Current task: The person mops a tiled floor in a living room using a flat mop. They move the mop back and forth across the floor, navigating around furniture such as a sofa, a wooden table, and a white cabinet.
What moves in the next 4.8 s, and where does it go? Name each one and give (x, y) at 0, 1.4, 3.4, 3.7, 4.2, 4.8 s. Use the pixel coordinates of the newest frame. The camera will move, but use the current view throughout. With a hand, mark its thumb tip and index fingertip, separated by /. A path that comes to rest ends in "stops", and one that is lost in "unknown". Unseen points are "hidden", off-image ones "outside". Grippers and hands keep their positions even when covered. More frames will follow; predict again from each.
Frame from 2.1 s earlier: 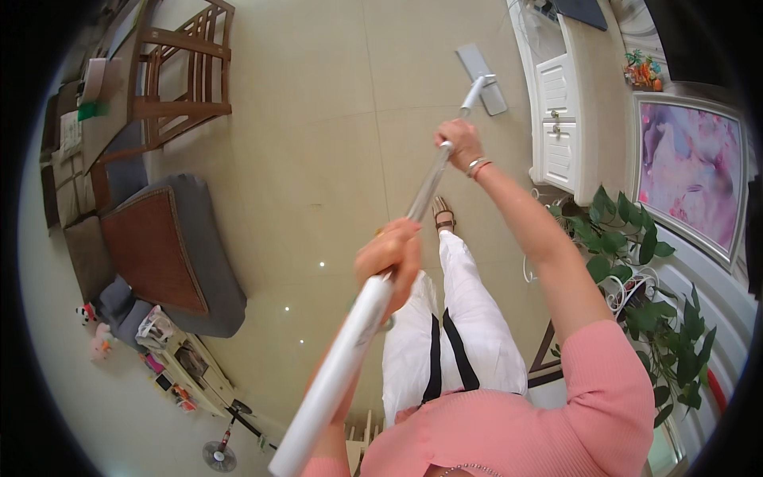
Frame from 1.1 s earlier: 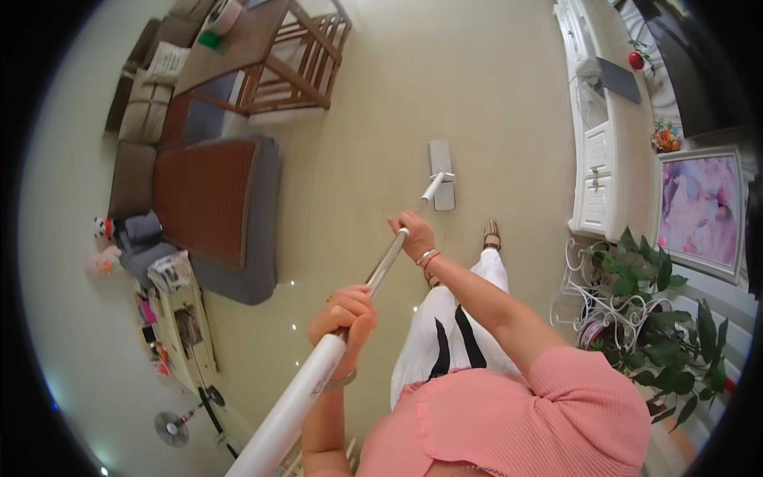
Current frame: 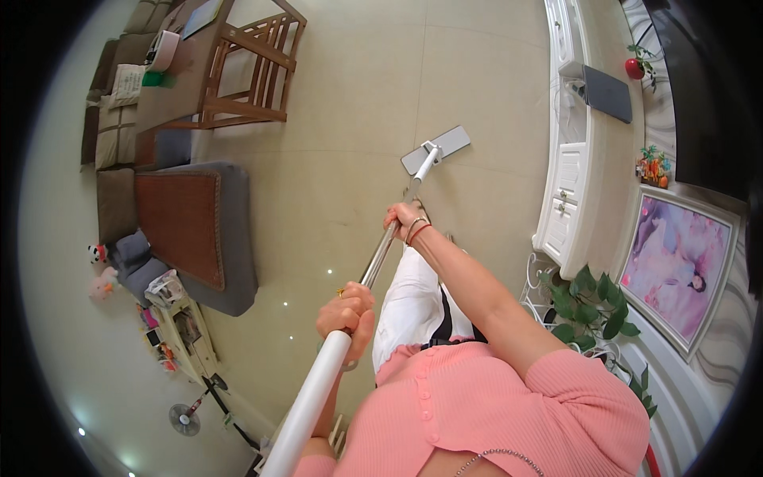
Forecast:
flat mop with white and steel handle: (391, 230) outside outside outside outside outside
left hand: (374, 309)/(354, 327) outside outside outside outside outside
right hand: (388, 207)/(391, 209) (374, 13)/(377, 11) outside outside outside outside

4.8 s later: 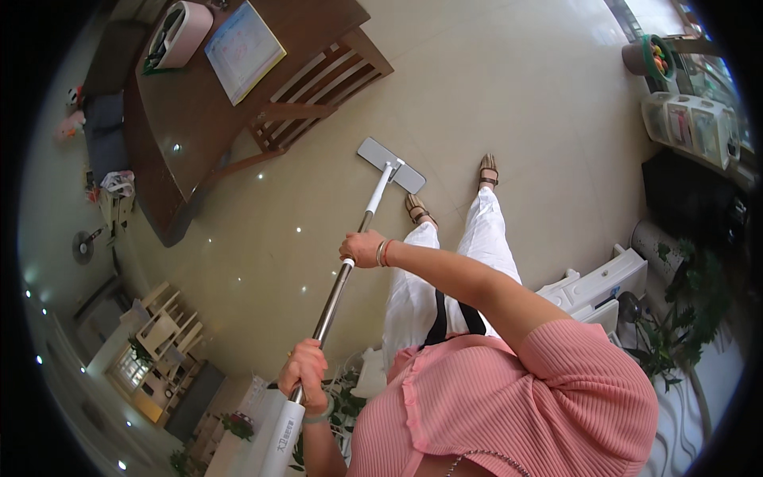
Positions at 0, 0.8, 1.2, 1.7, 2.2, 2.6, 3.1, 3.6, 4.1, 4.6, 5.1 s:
flat mop with white and steel handle: (346, 268) (532, 83) (451, 149) (322, 266) (418, 175) (555, 97) (567, 151) (417, 219) (376, 240) (558, 199) (584, 229)
left hand: (310, 359)/(316, 375) (528, 116)/(522, 130) (410, 223)/(405, 239) (271, 352)/(278, 369) (351, 263)/(358, 288) (547, 122)/(540, 140) (558, 194)/(548, 205) (345, 294)/(337, 307) (299, 330)/(305, 350) (549, 245)/(533, 261) (579, 265)/(568, 277)
right hand: (348, 259)/(351, 257) (520, 86)/(523, 88) (449, 143)/(452, 144) (334, 255)/(336, 254) (422, 173)/(416, 172) (539, 100)/(536, 101) (544, 143)/(549, 148) (411, 205)/(411, 203) (372, 234)/(374, 234) (533, 188)/(530, 187) (565, 209)/(565, 212)

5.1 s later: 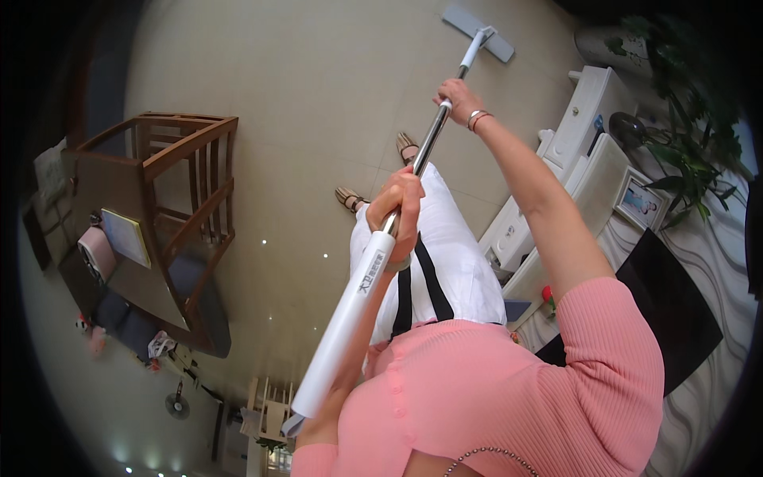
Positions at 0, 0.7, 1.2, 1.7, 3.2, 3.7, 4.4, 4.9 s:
flat mop with white and steel handle: (444, 111) (273, 277) (290, 286) (446, 203) (256, 314) (275, 315) (271, 332) (274, 381)
left hand: (410, 186)/(408, 210) (226, 372)/(235, 379) (253, 392)/(259, 397) (406, 293)/(403, 307) (249, 400)/(244, 411) (278, 405)/(281, 413) (270, 390)/(274, 395) (278, 423)/(281, 429)
right hand: (434, 99)/(439, 101) (284, 250)/(285, 250) (298, 262)/(300, 261) (434, 178)/(432, 178) (251, 276)/(261, 275) (279, 280)/(289, 271) (284, 298)/(284, 298) (282, 361)/(284, 359)

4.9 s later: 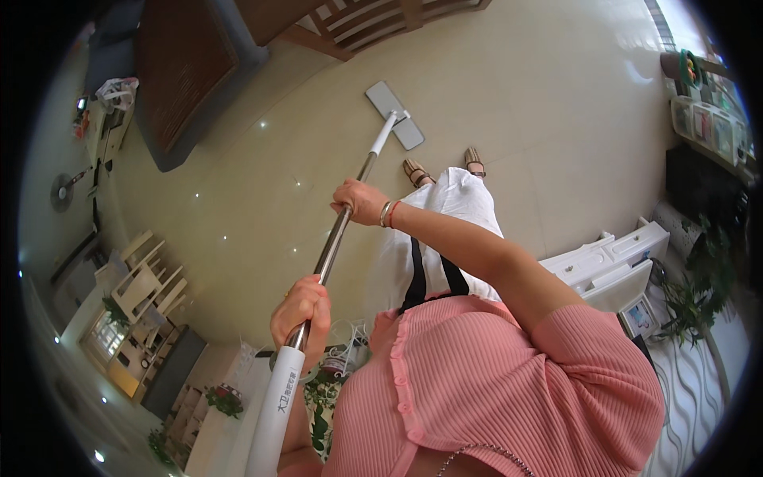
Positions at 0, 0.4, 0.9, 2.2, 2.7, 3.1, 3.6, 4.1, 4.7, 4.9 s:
flat mop with white and steel handle: (343, 216) (370, 204) (517, 151) (267, 241) (344, 217) (480, 169) (449, 211) (283, 252) (332, 266) (413, 254)
left hand: (323, 298)/(317, 317) (375, 299)/(357, 313) (521, 209)/(502, 230) (239, 312)/(237, 325) (328, 309)/(313, 321) (454, 226)/(446, 236) (408, 269)/(395, 275) (231, 319)/(228, 327) (285, 335)/(280, 343) (363, 306)/(356, 314)
right hand: (339, 207)/(345, 206) (366, 202)/(368, 197) (500, 149)/(501, 147) (282, 234)/(284, 232) (357, 207)/(355, 206) (478, 162)/(477, 161) (454, 199)/(455, 200) (296, 234)/(296, 232) (338, 248)/(340, 244) (415, 234)/(416, 231)

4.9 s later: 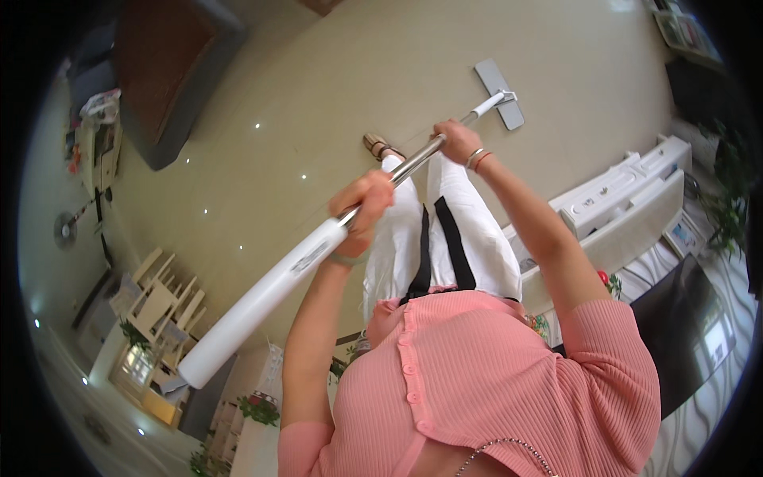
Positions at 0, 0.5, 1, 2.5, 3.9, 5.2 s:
flat mop with white and steel handle: (436, 142) (507, 165) (336, 186) (189, 203) (150, 207) (187, 209)
left hand: (379, 191)/(372, 210) (487, 219)/(473, 227) (269, 248)/(266, 254) (155, 268)/(157, 279) (133, 257)/(134, 263) (165, 273)/(171, 279)
right hand: (433, 140)/(433, 138) (499, 154)/(503, 155) (352, 169)/(357, 171) (225, 193)/(221, 193) (177, 190)/(174, 191) (217, 195)/(216, 193)

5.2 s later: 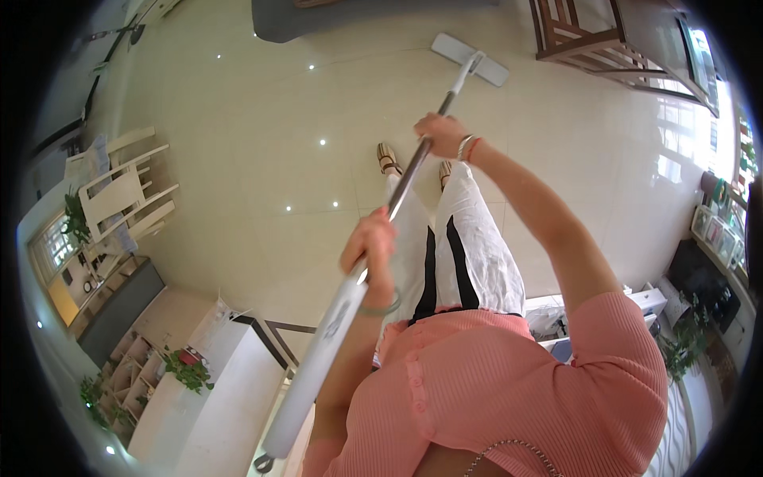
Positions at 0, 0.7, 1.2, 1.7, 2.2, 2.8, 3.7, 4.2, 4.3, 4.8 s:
flat mop with white and steel handle: (424, 147) (374, 205) (257, 250) (280, 250) (391, 166) (298, 225) (398, 173) (446, 206) (421, 222) (269, 239)
left hand: (373, 231)/(380, 250) (313, 281)/(305, 297) (212, 324)/(210, 337) (246, 332)/(243, 343) (342, 242)/(335, 253) (241, 298)/(242, 307) (323, 230)/(321, 245) (396, 250)/(382, 259) (366, 267)/(354, 275) (202, 299)/(200, 311)
right hand: (421, 148)/(418, 144) (374, 192)/(383, 194) (260, 245)/(270, 243) (294, 248)/(294, 245) (407, 164)/(402, 162) (319, 218)/(314, 214) (408, 174)/(404, 167) (452, 196)/(453, 199) (429, 213)/(428, 212) (276, 225)/(276, 225)

